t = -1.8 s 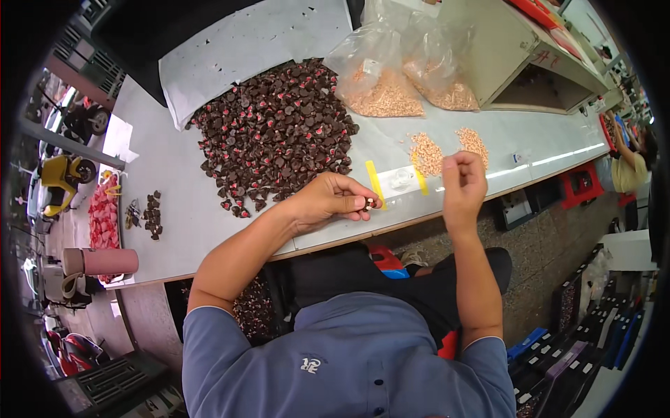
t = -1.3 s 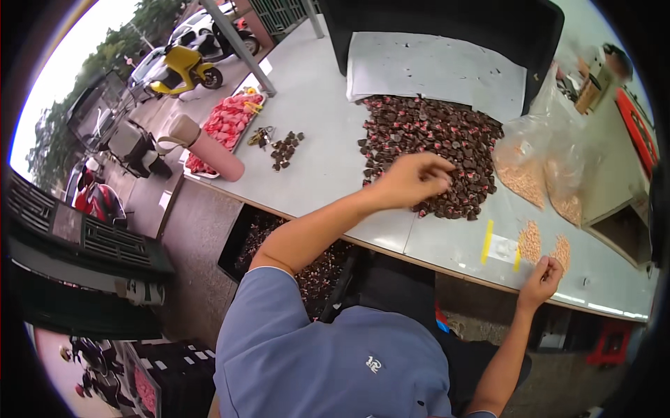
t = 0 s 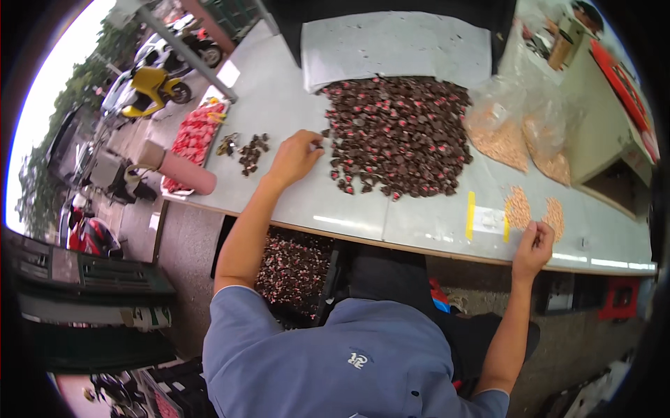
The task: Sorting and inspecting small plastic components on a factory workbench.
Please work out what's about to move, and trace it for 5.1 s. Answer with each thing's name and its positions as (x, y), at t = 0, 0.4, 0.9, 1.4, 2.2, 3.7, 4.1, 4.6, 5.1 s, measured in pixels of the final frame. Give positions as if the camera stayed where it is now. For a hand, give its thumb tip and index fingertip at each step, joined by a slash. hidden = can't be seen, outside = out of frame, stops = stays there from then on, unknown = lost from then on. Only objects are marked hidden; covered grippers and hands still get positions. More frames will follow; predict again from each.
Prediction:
small dark brown plastic part: (314, 146) (367, 175) (447, 225) (451, 226) (457, 229) (459, 232) (461, 230) stops
left hand: (321, 150)/(319, 140) (324, 148)/(326, 139) (450, 241)/(457, 235) (453, 237)/(458, 235) (457, 230)/(456, 233) (457, 237)/(465, 235) (459, 231)/(466, 229) (459, 226)/(467, 224) (458, 224)/(464, 223)
right hand: (531, 224)/(533, 223) (532, 221)/(531, 220) (509, 225)/(512, 223) (506, 241)/(508, 239) (467, 236)/(471, 224) (506, 220)/(509, 220) (505, 219)/(508, 220) (475, 230)/(476, 227) (468, 232)/(468, 228)

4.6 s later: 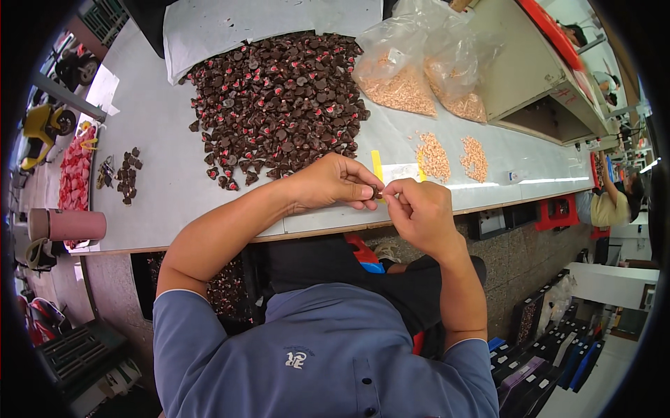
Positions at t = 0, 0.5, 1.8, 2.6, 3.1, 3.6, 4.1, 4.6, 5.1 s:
small dark brown plastic part: (377, 193) (372, 193) (365, 199) (373, 203) (373, 201) (369, 207) (373, 203) (377, 197) (376, 194)
left hand: (372, 193)/(380, 187) (371, 191)/(377, 187) (363, 197)/(369, 192) (371, 199)/(374, 200) (372, 198)/(371, 199) (369, 208)/(367, 209) (373, 202)/(375, 201) (373, 196)/(380, 192) (371, 190)/(379, 188)
right hand: (392, 194)/(393, 192) (384, 198)/(383, 194) (479, 174)/(482, 173) (387, 196)/(385, 185) (394, 197)/(397, 187) (380, 209)/(382, 203) (409, 191)/(412, 188) (422, 175)/(427, 174) (417, 179)/(420, 178)

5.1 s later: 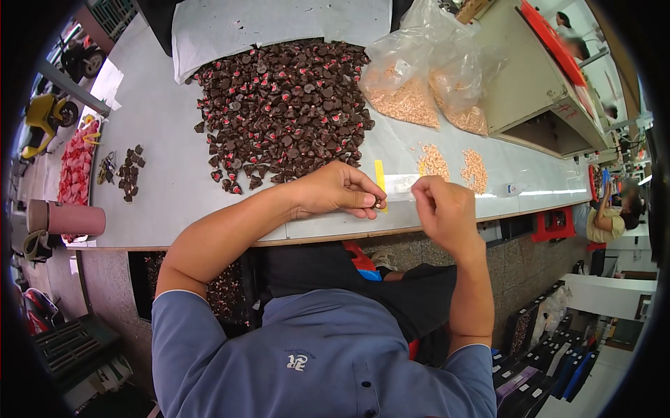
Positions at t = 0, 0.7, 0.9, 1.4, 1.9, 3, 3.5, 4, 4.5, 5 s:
small dark brown plastic part: (378, 203) (378, 203) (374, 208) (365, 203) (211, 122) hidden hidden hidden hidden hidden
small dark brown plastic part: hidden hidden hidden hidden hidden (183, 132) (327, 173) (365, 196) (375, 214) (375, 207)
left hand: (374, 199)/(381, 197) (373, 200)/(381, 198) (372, 204)/(378, 201) (364, 201)/(370, 199) (224, 114)/(217, 93) (188, 139)/(186, 129) (319, 177)/(333, 166) (363, 203)/(372, 194) (375, 213)/(377, 213) (375, 206)/(374, 207)
right hand: (419, 189)/(422, 189) (389, 199)/(393, 194) (382, 200)/(393, 193) (461, 183)/(462, 184) (460, 179)/(464, 175) (456, 172)/(458, 169) (438, 190)/(441, 188) (437, 187)/(442, 188) (416, 206)/(422, 201) (383, 210)/(384, 202)

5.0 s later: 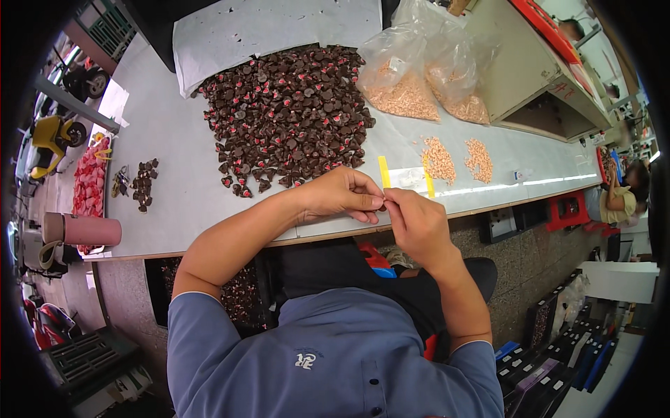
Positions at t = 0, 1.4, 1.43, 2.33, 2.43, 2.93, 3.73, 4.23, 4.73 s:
right hand: (389, 204)/(389, 196) (417, 194)/(419, 193) (420, 192)/(422, 190) (429, 178)/(433, 177) (431, 178)/(433, 177) (399, 195)/(400, 193) (492, 171)/(490, 171) (475, 179)/(481, 181) (478, 180)/(481, 180)

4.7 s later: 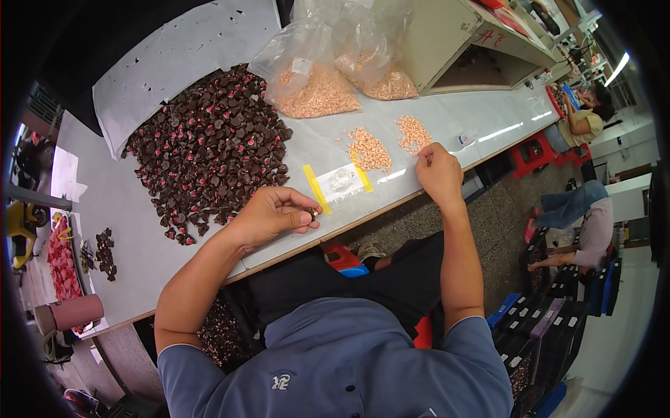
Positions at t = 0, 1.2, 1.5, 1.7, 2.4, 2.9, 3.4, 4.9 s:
left hand: (310, 216)/(314, 207) (317, 215)/(321, 212) (318, 215)/(319, 216) (318, 217)/(319, 219) (318, 220)/(319, 222) (320, 220)/(326, 213) (319, 209)/(327, 204) (299, 211)/(304, 206)
right hand: (421, 156)/(425, 155) (339, 205)/(341, 205) (327, 211)/(329, 209) (328, 214)/(330, 210) (328, 218)/(329, 213) (363, 180)/(362, 179) (362, 172)/(365, 172) (354, 172)/(362, 168)

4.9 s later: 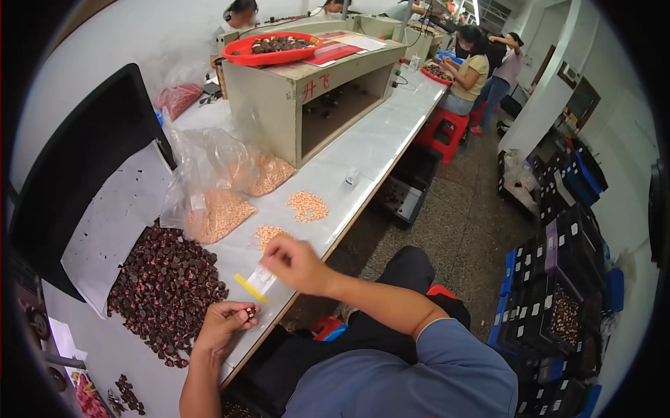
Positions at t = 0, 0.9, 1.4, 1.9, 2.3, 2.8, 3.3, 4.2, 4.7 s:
small dark brown plastic part: hidden hidden hidden (176, 361) (165, 377) hidden hidden (258, 311) (258, 312)
left hand: (247, 311)/(251, 306) (135, 387)/(122, 382) (159, 382)/(143, 378) (180, 361)/(172, 357) (170, 371)/(162, 367) (160, 369)/(152, 363) (160, 366)/(155, 362) (260, 316)/(261, 307) (263, 318)/(265, 308)
right hand: (264, 265)/(269, 258) (301, 222)/(305, 203) (298, 219)/(303, 203) (299, 219)/(303, 204) (278, 232)/(285, 216) (283, 232)/(291, 216) (286, 231)/(293, 215) (308, 244)/(309, 241) (305, 245)/(307, 241)

